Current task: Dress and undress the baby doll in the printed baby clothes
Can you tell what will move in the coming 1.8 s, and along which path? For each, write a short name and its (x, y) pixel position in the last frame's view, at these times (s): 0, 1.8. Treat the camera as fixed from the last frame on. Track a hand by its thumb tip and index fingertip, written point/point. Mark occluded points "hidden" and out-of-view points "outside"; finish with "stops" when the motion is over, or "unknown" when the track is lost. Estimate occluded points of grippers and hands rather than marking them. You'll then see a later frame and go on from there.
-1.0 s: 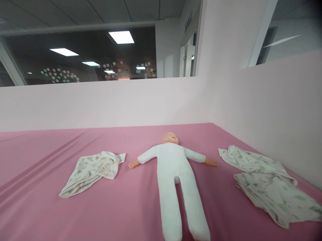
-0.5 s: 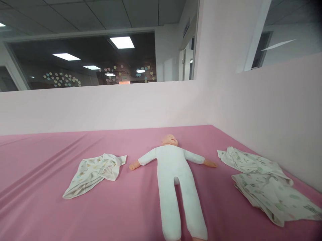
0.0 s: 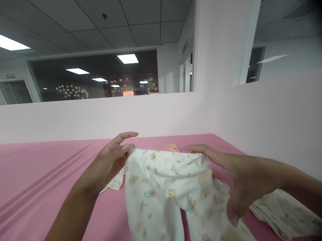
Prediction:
bear-print baby pants: (171, 191) (170, 164)
right hand: (227, 212)/(186, 148) (180, 105)/(183, 101)

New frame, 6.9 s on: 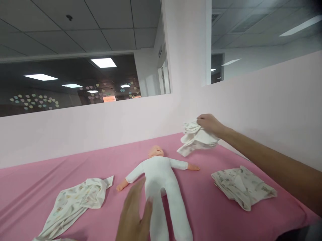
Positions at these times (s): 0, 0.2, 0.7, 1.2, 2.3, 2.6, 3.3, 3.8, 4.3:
white baby shirt with green print: hidden (173, 153) (164, 184) (160, 174) (143, 185) (140, 181) (142, 181) (162, 182) (158, 172)
left hand: (149, 195)/(143, 178) (164, 174)/(146, 155) (143, 145)/(141, 151) (135, 151)/(130, 153) (112, 144)/(108, 157) (95, 146)/(90, 157) unknown

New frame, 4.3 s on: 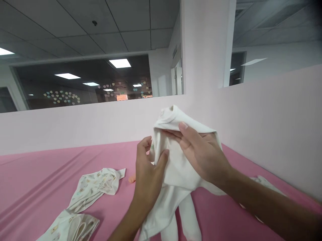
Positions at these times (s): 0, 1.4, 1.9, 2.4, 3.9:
white baby shirt with green print: (176, 164) (176, 227) (184, 233) (176, 232) (154, 206)
right hand: (180, 125)/(165, 127) (190, 232)/(190, 230) (209, 210)/(199, 217) (220, 227)/(222, 224) (195, 155)/(208, 164)

